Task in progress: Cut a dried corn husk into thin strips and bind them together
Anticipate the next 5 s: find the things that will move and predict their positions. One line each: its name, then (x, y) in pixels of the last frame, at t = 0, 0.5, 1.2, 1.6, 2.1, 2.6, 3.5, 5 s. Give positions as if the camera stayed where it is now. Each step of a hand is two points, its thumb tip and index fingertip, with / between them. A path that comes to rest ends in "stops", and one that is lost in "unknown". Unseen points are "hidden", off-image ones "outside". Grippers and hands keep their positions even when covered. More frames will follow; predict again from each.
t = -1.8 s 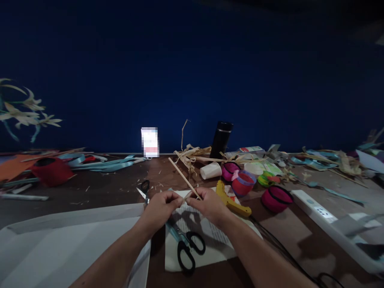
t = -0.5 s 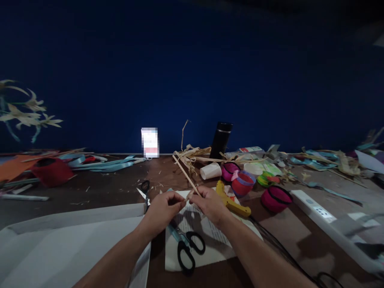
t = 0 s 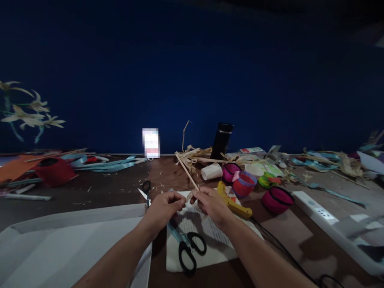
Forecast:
thin wooden stick: (188, 173) (173, 185) (175, 181) (173, 185) (176, 187) (185, 176) (187, 175) (174, 186)
small corn husk strip: (188, 197) (184, 188) (182, 192) (182, 187) (183, 197) (182, 187) (186, 186) (178, 193)
left hand: (187, 201)/(186, 204) (182, 193)/(181, 196) (183, 195)/(179, 201) (182, 193)/(182, 197) (182, 194)/(181, 199) (182, 193)/(181, 195) (180, 189)/(179, 192) (179, 193)/(178, 199)
right hand: (193, 191)/(192, 201) (187, 196)/(181, 191) (193, 194)/(186, 185) (187, 195)/(179, 189) (187, 200)/(179, 190) (194, 187)/(190, 178) (197, 185)/(192, 179) (188, 195)/(180, 188)

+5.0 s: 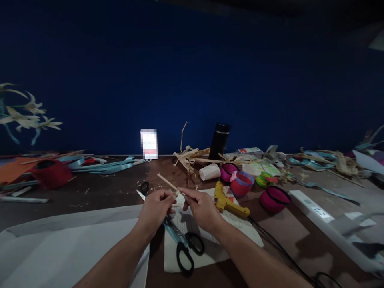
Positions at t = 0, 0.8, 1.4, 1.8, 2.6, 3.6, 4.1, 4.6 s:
thin wooden stick: (172, 186) (191, 184) (186, 189) (185, 189) (184, 186) (178, 181) (170, 187) (172, 183)
left hand: (177, 193)/(176, 200) (167, 192)/(163, 201) (166, 194)/(163, 200) (166, 193)/(164, 198) (165, 191)/(167, 192) (179, 192)/(179, 194) (180, 194)/(177, 199) (179, 193)/(176, 196)
right hand: (186, 195)/(178, 188) (202, 199)/(201, 199) (201, 202)/(199, 204) (200, 204)/(199, 204) (196, 202)/(195, 204) (187, 193)/(182, 186) (192, 202)/(177, 189) (184, 196)/(181, 185)

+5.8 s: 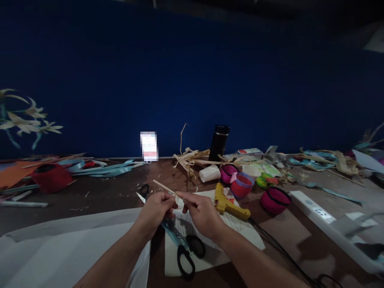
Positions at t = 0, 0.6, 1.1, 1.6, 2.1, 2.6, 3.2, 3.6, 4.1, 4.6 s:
thin wooden stick: (169, 190) (171, 189) (189, 173) (171, 191) (170, 192) (180, 181) (199, 172) (189, 188) (187, 186) (194, 175)
small corn husk strip: (178, 199) (177, 196) (178, 190) (178, 201) (178, 195) (181, 193) (180, 195) (176, 197) hidden hidden
left hand: (179, 198)/(175, 202) (179, 195)/(176, 200) (178, 196)/(175, 202) (179, 198)/(176, 203) (180, 198)/(176, 201) (180, 199)/(177, 206) (178, 201)/(176, 206) (174, 198)/(169, 211) (170, 192)/(168, 201) (190, 204)/(186, 205)
right hand: (186, 201)/(176, 193) (181, 202)/(176, 193) (195, 186)/(194, 175) (184, 203)/(175, 195) (184, 203)/(179, 192) (192, 192)/(186, 186) (199, 188)/(196, 186) (202, 203)/(201, 205) (199, 203)/(198, 205) (187, 194)/(189, 198)

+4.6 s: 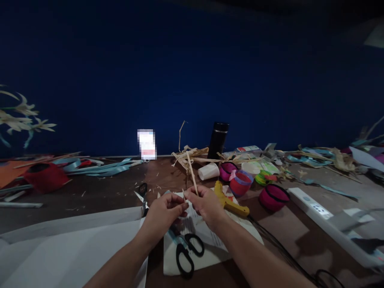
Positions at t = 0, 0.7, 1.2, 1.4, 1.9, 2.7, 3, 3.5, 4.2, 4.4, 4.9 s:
thin wooden stick: (193, 174) (191, 175) (189, 171) (176, 180) (171, 187) (169, 186) (192, 171) (168, 190) (169, 189) (174, 181) (169, 188)
small corn husk strip: (184, 195) (183, 196) (181, 189) (175, 186) (178, 190) (177, 197) (176, 188) (176, 199) (173, 196) (177, 192) (173, 194)
left hand: (188, 203)/(184, 203) (185, 203)/(182, 202) (181, 197)/(179, 198) (175, 193)/(174, 194) (176, 193)/(175, 199) (176, 195)/(173, 201) (175, 194)/(172, 199) (176, 198)/(174, 202) (176, 197)/(174, 199) (176, 198)/(173, 202) (175, 196)/(174, 198)
right hand: (186, 192)/(188, 197) (185, 196)/(186, 195) (191, 185)/(186, 191) (185, 191)/(179, 188) (181, 199)/(176, 190) (182, 197)/(176, 190) (196, 182)/(195, 171) (185, 202)/(174, 192) (180, 202)/(172, 193) (191, 193)/(183, 184) (179, 202)/(172, 192)

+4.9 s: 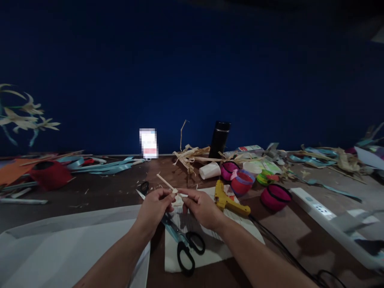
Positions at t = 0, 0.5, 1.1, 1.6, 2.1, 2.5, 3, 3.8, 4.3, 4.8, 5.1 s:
thin wooden stick: (171, 187) (184, 174) (199, 170) (192, 194) (191, 204) (192, 196) (191, 168) (189, 176) (196, 172) (203, 169) (203, 169)
small corn husk strip: (175, 193) (176, 188) (179, 188) (171, 191) (164, 185) (166, 187) hidden hidden hidden hidden hidden
small corn husk strip: hidden hidden hidden hidden hidden hidden (188, 181) (184, 191) (184, 197) (184, 193) (185, 193)
left hand: (177, 195)/(176, 197) (176, 192)/(174, 196) (176, 193)/(174, 198) (170, 196)/(169, 201) (158, 187)/(157, 190) (158, 188)/(158, 192) (168, 197)/(168, 203) (182, 196)/(182, 197) (184, 199)/(183, 203) (185, 197)/(183, 197) (187, 198)/(185, 196)
right hand: (181, 200)/(174, 191) (194, 184)/(192, 173) (203, 180)/(199, 170) (208, 202)/(210, 207) (212, 215)/(210, 215) (217, 214)/(215, 216) (190, 187)/(191, 190) (183, 195)/(183, 198) (188, 190)/(188, 189) (190, 187)/(192, 187) (191, 186)/(192, 187)

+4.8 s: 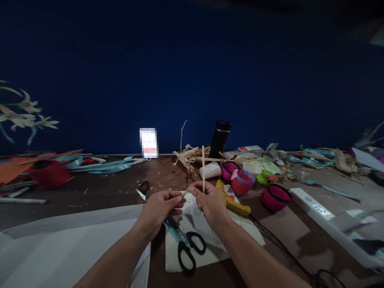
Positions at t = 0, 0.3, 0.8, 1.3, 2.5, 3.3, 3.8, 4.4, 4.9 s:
thin wooden stick: (203, 169) (204, 169) (186, 173) (170, 185) (191, 169) (173, 183) (189, 170) (179, 177) (189, 188)
small corn husk strip: (185, 193) (185, 193) (180, 185) (179, 195) (177, 185) stops
left hand: (185, 197)/(183, 197) (187, 198)/(186, 196) (178, 190)/(178, 192) (178, 192)/(177, 196) (176, 191)/(175, 195) (176, 191)/(175, 194) (176, 192)/(174, 195) (178, 193)/(176, 196) (178, 190)/(177, 192)
right hand: (191, 186)/(192, 187) (192, 185)/(193, 186) (192, 185)/(183, 192) (185, 199)/(176, 189) (197, 185)/(194, 172) (187, 193)/(183, 180) (196, 187)/(191, 175) (194, 190)/(186, 180) (200, 199)/(191, 192)

